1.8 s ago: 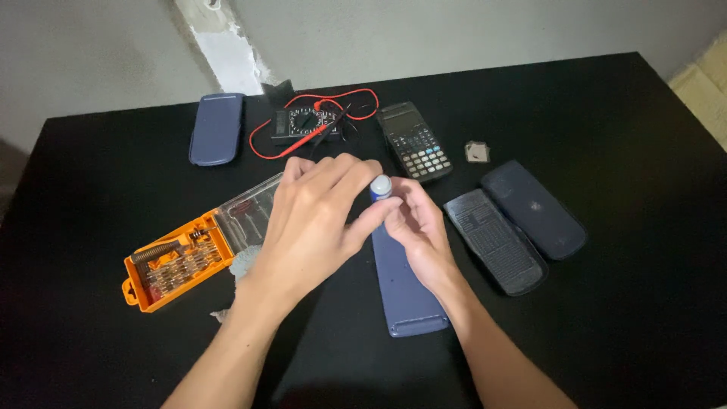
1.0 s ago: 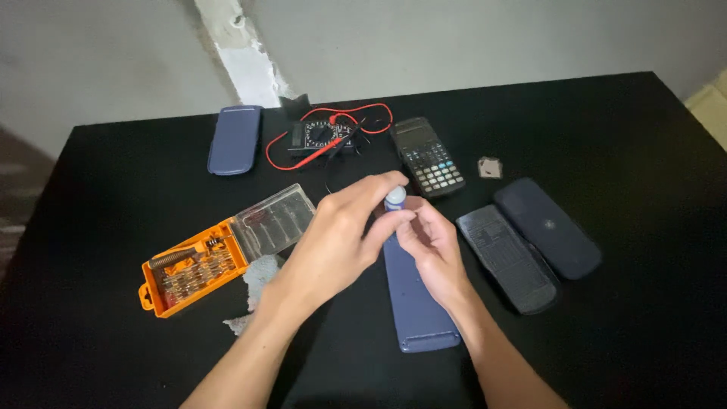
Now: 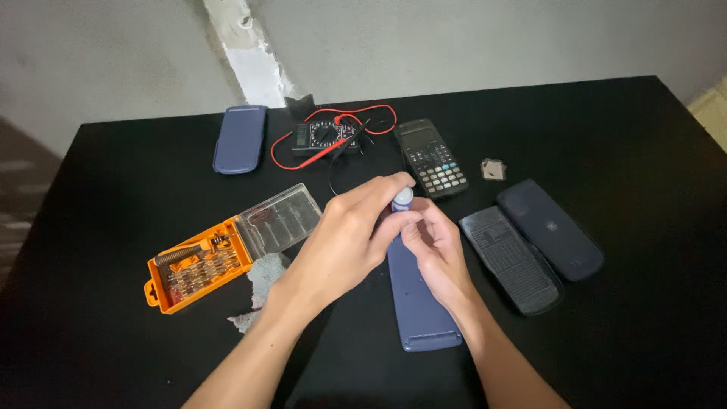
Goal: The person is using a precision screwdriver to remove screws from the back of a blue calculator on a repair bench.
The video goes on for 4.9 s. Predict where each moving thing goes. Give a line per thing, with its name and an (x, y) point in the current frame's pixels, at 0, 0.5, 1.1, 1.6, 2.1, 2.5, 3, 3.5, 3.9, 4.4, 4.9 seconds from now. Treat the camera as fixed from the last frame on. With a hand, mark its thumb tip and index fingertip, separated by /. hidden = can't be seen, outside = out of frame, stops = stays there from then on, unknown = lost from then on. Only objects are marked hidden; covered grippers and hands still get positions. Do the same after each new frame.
blue precision screwdriver: (401, 209) (399, 208) (292, 176) (314, 184) (321, 187) (290, 177) (279, 172) (264, 164) (252, 159) stops
tiny dark screw: hidden hidden (350, 220) (368, 235) (372, 236) (361, 240) (339, 239) (333, 238) stops
left hand: (412, 213)/(413, 185) (411, 213)/(412, 185) (265, 136)/(263, 135) (293, 144)/(292, 143) (299, 145)/(299, 146) (261, 135)/(261, 136) (251, 131)/(248, 131) (228, 122)/(230, 123) (213, 113)/(216, 128) stops
right hand: (403, 219)/(391, 203) (406, 218)/(394, 207) (377, 232)/(378, 216) (363, 242)/(374, 235) (371, 240)/(375, 242) (363, 248)/(368, 246) (345, 249)/(347, 247) (420, 199)/(420, 190) (453, 236)/(448, 232) (432, 261)/(437, 248) (425, 261)/(425, 249)

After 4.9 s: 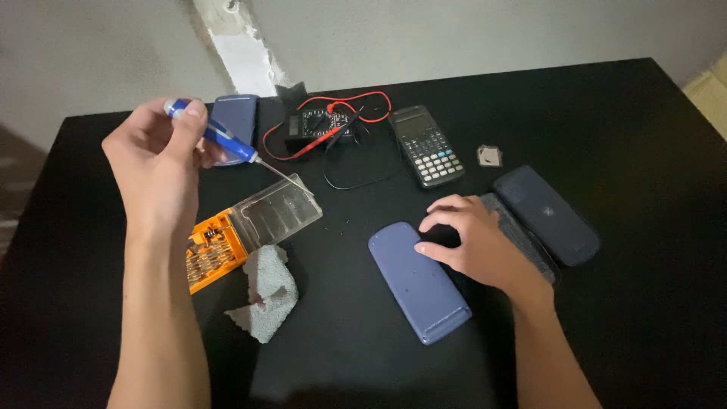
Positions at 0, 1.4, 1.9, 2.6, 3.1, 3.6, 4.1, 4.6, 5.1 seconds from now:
blue precision screwdriver: (242, 150) (243, 151) (269, 157) (345, 199) (346, 201) (355, 208) (361, 206) (351, 204) (352, 209)
blue calculator with screwed back: (418, 281) (406, 277) (412, 259) stops
left hand: (200, 101)/(204, 114) (200, 102)/(204, 108) (239, 109)/(243, 115) (350, 179)/(348, 163) (353, 181)/(349, 165) (369, 208)/(363, 191) (381, 211)/(363, 200) (361, 210)/(348, 200) (315, 203)/(360, 193)
right hand: (420, 251)/(421, 238) (377, 293)/(371, 254) (386, 291)/(375, 245) (389, 289)/(378, 241) (386, 286)/(376, 242) (383, 228)/(378, 210) (356, 230)/(350, 214) (347, 228)/(347, 215) (348, 227)/(345, 215)

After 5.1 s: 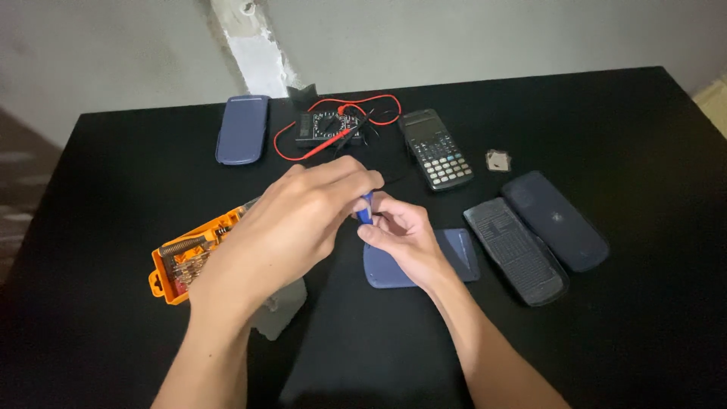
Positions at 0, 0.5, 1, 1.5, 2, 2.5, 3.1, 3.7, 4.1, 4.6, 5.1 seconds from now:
left hand: (330, 205)/(375, 196) (331, 207)/(334, 220) (354, 211)/(370, 197) (339, 205)/(345, 207) (362, 205)/(338, 202) (346, 195)/(339, 202) (387, 201)/(333, 201) (355, 210)/(374, 198) (347, 193)/(349, 200) (391, 205)/(339, 211) (360, 202)/(356, 195)

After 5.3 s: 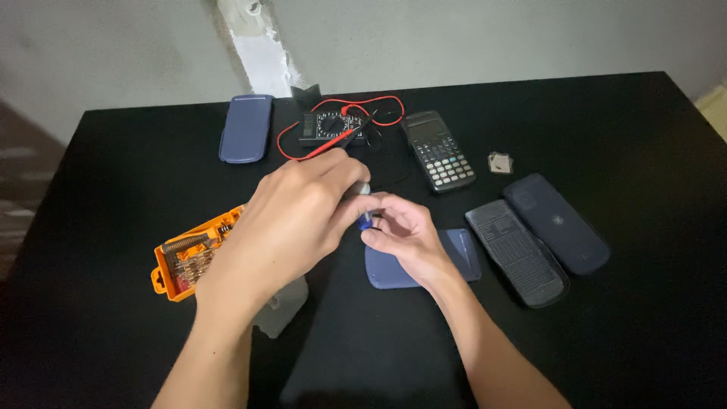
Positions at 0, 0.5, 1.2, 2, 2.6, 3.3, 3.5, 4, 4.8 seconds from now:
left hand: (369, 198)/(351, 197) (386, 219)/(370, 177) (379, 202)/(346, 202) (386, 204)/(338, 210) (363, 208)/(359, 200) (358, 207)/(371, 180) (359, 198)/(357, 196) (380, 205)/(368, 176) (377, 201)/(353, 190)
right hand: (362, 235)/(363, 207) (364, 231)/(364, 224) (362, 235)/(358, 215) (364, 235)/(359, 218) (364, 234)/(363, 202) (362, 233)/(364, 226) (365, 233)/(363, 204) (364, 233)/(367, 228) (364, 233)/(361, 219)

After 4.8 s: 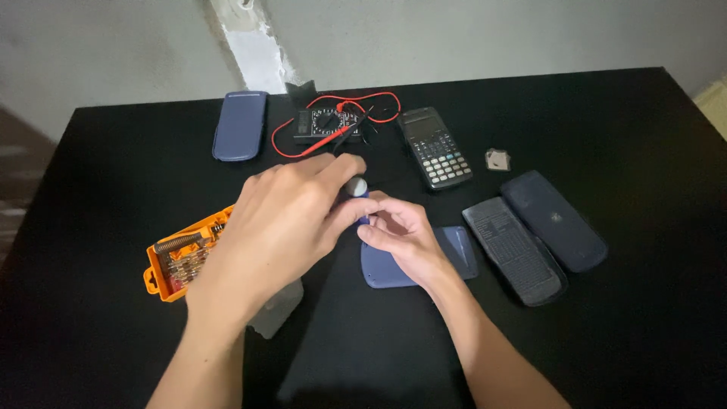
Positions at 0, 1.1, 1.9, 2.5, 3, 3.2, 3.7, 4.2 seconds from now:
left hand: (372, 199)/(347, 187) (349, 211)/(374, 188) (358, 209)/(365, 189) (379, 202)/(329, 198) (364, 205)/(348, 199) (375, 201)/(336, 199) (354, 211)/(369, 176) (376, 208)/(341, 194)
right hand: (359, 231)/(356, 217) (356, 233)/(368, 227) (357, 235)/(365, 229) (356, 237)/(352, 220) (358, 238)/(356, 204) (357, 237)/(356, 209) (357, 234)/(363, 227) (358, 238)/(357, 212)

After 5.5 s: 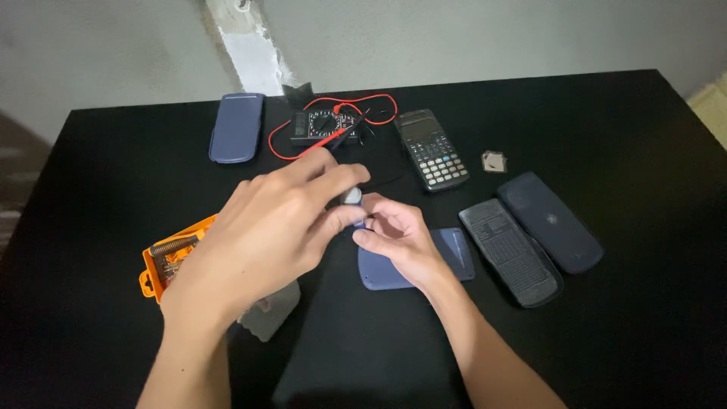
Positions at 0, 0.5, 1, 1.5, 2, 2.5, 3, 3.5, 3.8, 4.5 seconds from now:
left hand: (345, 209)/(361, 185) (372, 201)/(322, 206) (359, 206)/(343, 199) (376, 208)/(323, 205) (354, 206)/(331, 204) (369, 211)/(334, 188) (356, 203)/(319, 201) (351, 214)/(363, 177) (369, 203)/(324, 205) (361, 204)/(332, 197)

